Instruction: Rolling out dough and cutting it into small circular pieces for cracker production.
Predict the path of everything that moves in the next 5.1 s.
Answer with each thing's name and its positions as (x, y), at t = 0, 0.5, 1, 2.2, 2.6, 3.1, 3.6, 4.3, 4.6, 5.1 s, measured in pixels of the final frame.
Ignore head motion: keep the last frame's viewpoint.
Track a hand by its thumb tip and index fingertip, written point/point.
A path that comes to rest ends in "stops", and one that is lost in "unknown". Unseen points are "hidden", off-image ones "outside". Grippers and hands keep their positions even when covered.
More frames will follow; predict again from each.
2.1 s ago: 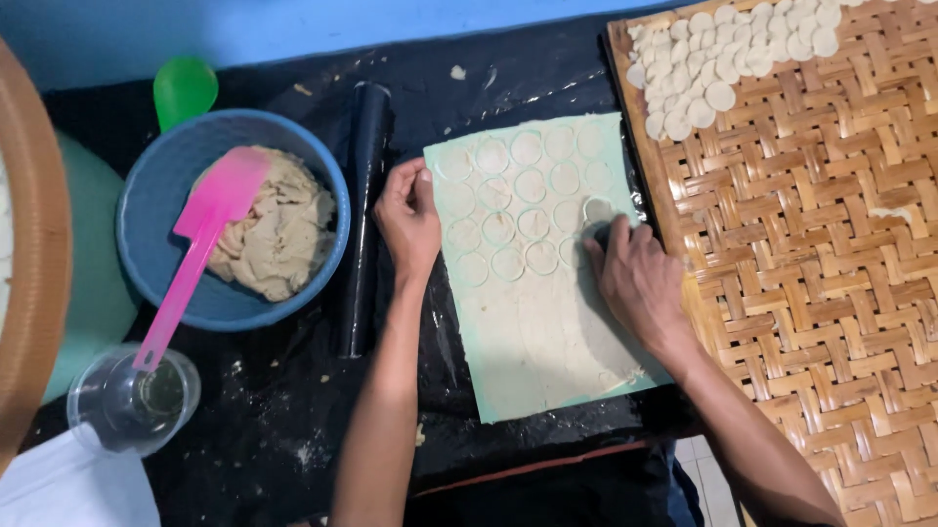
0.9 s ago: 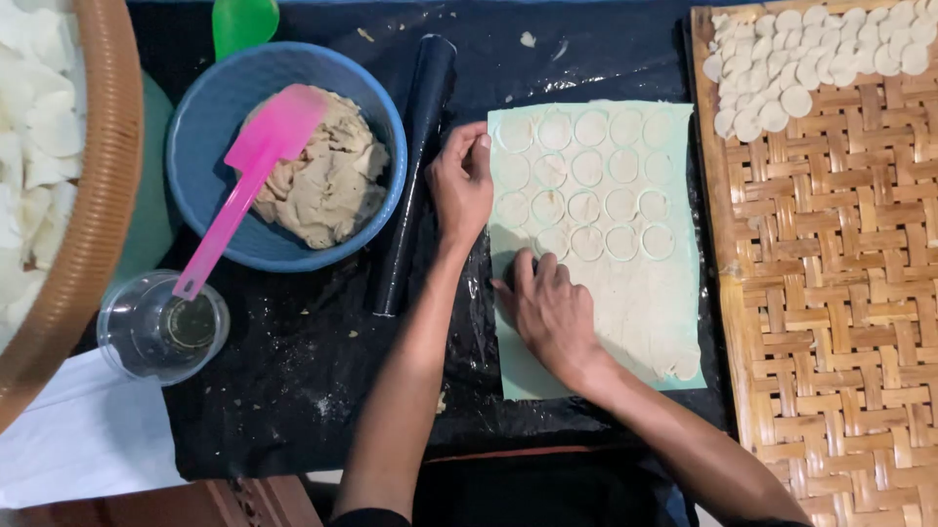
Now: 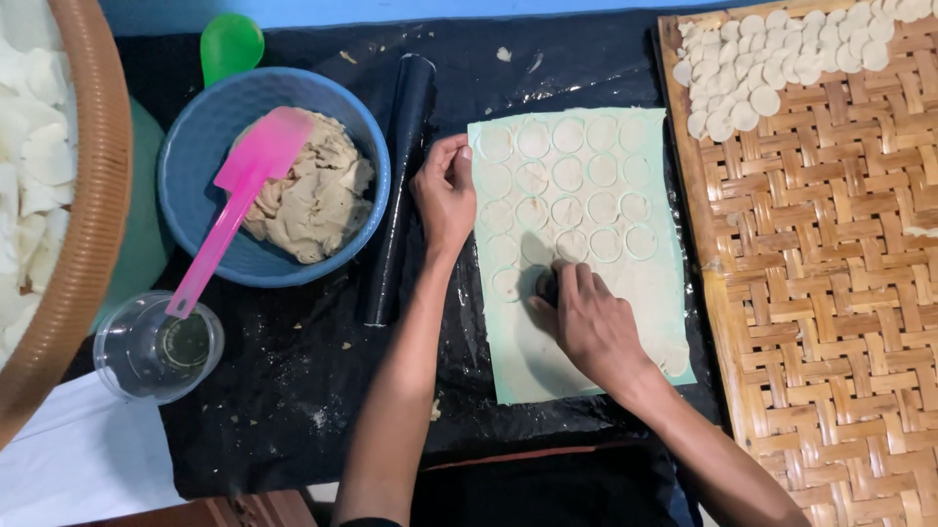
small black round cutter: (548, 287) (536, 282) (538, 273) (562, 243) (563, 248) (565, 249) (602, 247) (600, 246) (657, 237) (636, 238)
green sheet with rolled dough: (579, 253) (579, 253) (579, 253) (567, 222) stops
left hand: (467, 150)/(469, 139) (465, 152)/(468, 142) (466, 150)/(468, 140) (454, 99)/(468, 87) (455, 102)/(470, 92) stops
right hand: (532, 299)/(563, 269) (520, 295)/(547, 267) (524, 287)/(551, 273) (541, 253)/(574, 239) (541, 260)/(573, 242) (545, 259)/(576, 228) (587, 257)/(616, 235) (579, 259)/(610, 240) (643, 243)/(669, 229) (625, 238)/(658, 245)

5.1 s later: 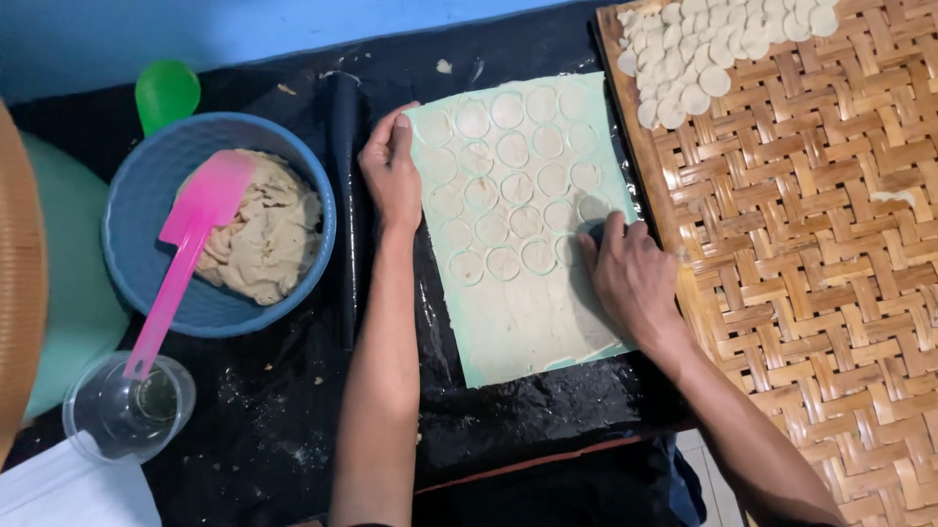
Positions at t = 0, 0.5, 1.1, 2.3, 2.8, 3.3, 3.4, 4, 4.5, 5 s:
small black round cutter: (599, 234) (621, 226) (469, 300) (539, 379) (523, 260) (498, 258) (495, 261) (498, 259) (535, 256) (533, 250)
green sheet with rolled dough: (528, 228) (528, 228) (524, 230) (529, 227) (518, 192) stops
right hand: (588, 236)/(623, 239) (594, 240)/(622, 228) (456, 321)/(478, 287) (527, 397)/(549, 367) (507, 275)/(534, 242) (483, 265)/(517, 245) (483, 270)/(510, 245) (481, 270)/(512, 244) (519, 271)/(547, 241) (517, 265)/(547, 245)

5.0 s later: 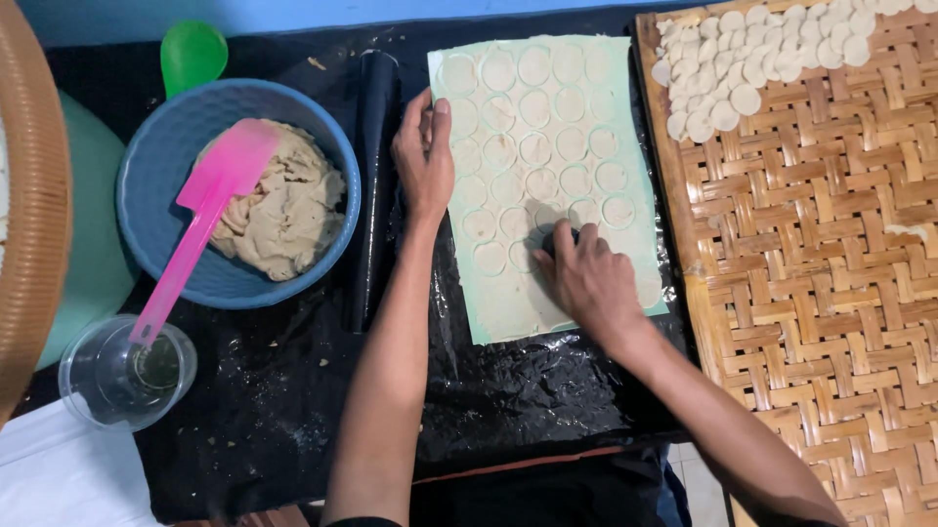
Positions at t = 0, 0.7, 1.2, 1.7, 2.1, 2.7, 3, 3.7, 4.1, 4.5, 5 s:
small black round cutter: (554, 243) (602, 242) (588, 244) (592, 243) (642, 240) (629, 241) (640, 233) (558, 297) (487, 270) (478, 274) (513, 282)
right hand: (537, 257)/(569, 239) (588, 250)/(619, 228) (576, 247)/(613, 236) (571, 257)/(601, 240) (626, 242)/(659, 224) (604, 254)/(636, 240) (621, 240)/(653, 234) (543, 305)/(567, 284) (469, 290)/(495, 253) (465, 294)/(486, 259) (497, 297)/(526, 264)

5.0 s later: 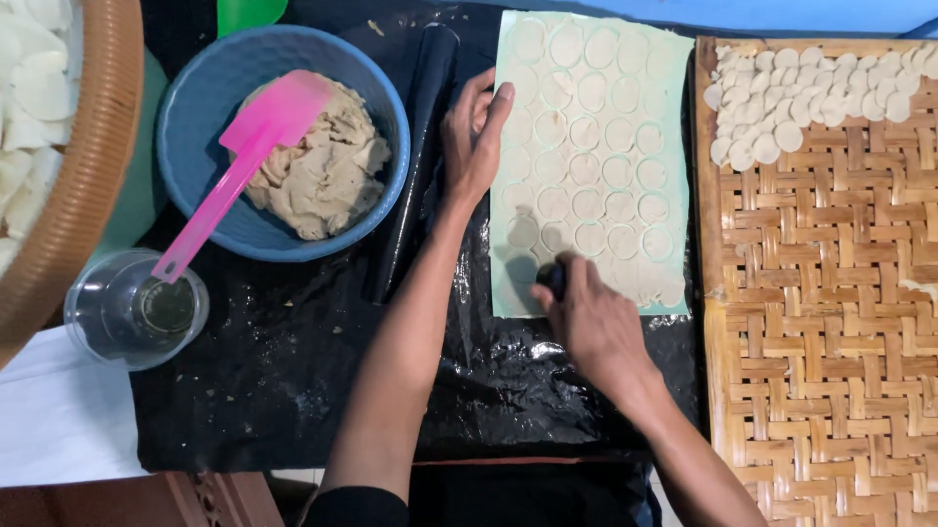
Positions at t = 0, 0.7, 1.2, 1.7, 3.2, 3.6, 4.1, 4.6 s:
small black round cutter: (551, 277) (525, 294) (557, 280) (555, 266) (587, 272) (591, 269) (635, 278) (627, 280)
right hand: (534, 289)/(565, 261) (512, 309)/(543, 276) (542, 291)/(576, 270) (535, 270)/(572, 261) (573, 288)/(600, 268) (576, 278)/(603, 258) (621, 286)/(651, 263) (613, 290)/(639, 268)

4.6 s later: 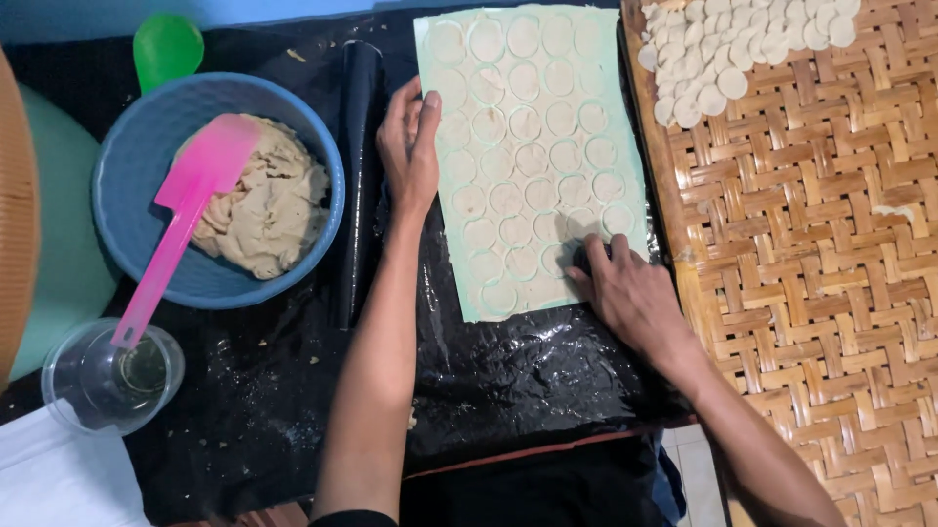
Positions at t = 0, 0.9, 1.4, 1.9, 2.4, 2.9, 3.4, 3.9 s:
small black round cutter: (585, 258) (621, 249) (614, 246) (519, 199) (393, 111) (424, 135) stops
pink spatula: (188, 211) (188, 211) (188, 211) (188, 211) (188, 211) (175, 184) (347, 156) (599, 146)
left hand: (432, 98)/(426, 78) (431, 97)/(425, 78) (428, 98)/(425, 78) (419, 128)/(454, 115) (440, 175)/(460, 152) (436, 157)/(468, 137) (455, 155)/(476, 152) (449, 150)/(491, 135)
right hand: (572, 270)/(595, 244) (604, 260)/(630, 236) (600, 253)/(632, 236) (495, 214)/(525, 179) (409, 129)/(404, 102) (156, 237)/(161, 196) (409, 234)/(396, 183) (609, 195)/(596, 187)

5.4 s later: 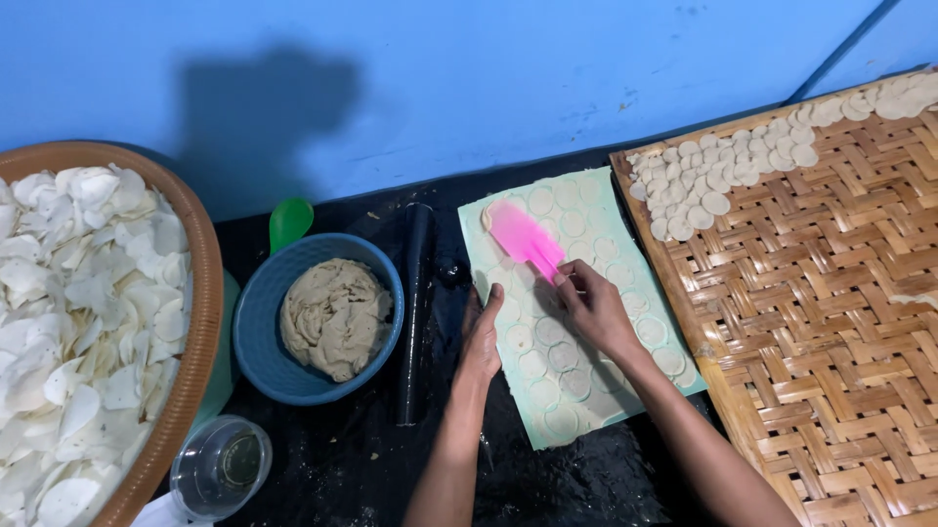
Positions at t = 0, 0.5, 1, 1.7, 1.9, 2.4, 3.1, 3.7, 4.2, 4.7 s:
pink spatula: (539, 255) (554, 260) (774, 262) (789, 251) (794, 245) (661, 280) (554, 253) (554, 257) (539, 263) (713, 261)
small dough circle: (491, 218) (511, 219) (758, 204) (770, 201) (730, 180) stops
small dough circle: (500, 208) (500, 208) (500, 208) (500, 208) (500, 208) (500, 208) (500, 208) (500, 208) (502, 230) (698, 213)
left hand: (498, 288)/(498, 270) (474, 285)/(505, 269) (466, 283)/(495, 265) (464, 288)/(486, 267) (457, 289)/(486, 272) (451, 297)/(477, 280) (445, 306)/(482, 288) (446, 308)/(479, 291) (446, 308)/(481, 292) (451, 314)/(488, 300)
right hand: (556, 277)/(557, 280) (578, 289)/(569, 298) (772, 292)/(774, 291) (789, 275)/(797, 273) (797, 279)/(803, 273) (672, 316)/(674, 307) (568, 286)/(573, 274) (567, 286)/(573, 278) (555, 295)/(552, 294) (710, 293)/(711, 291)

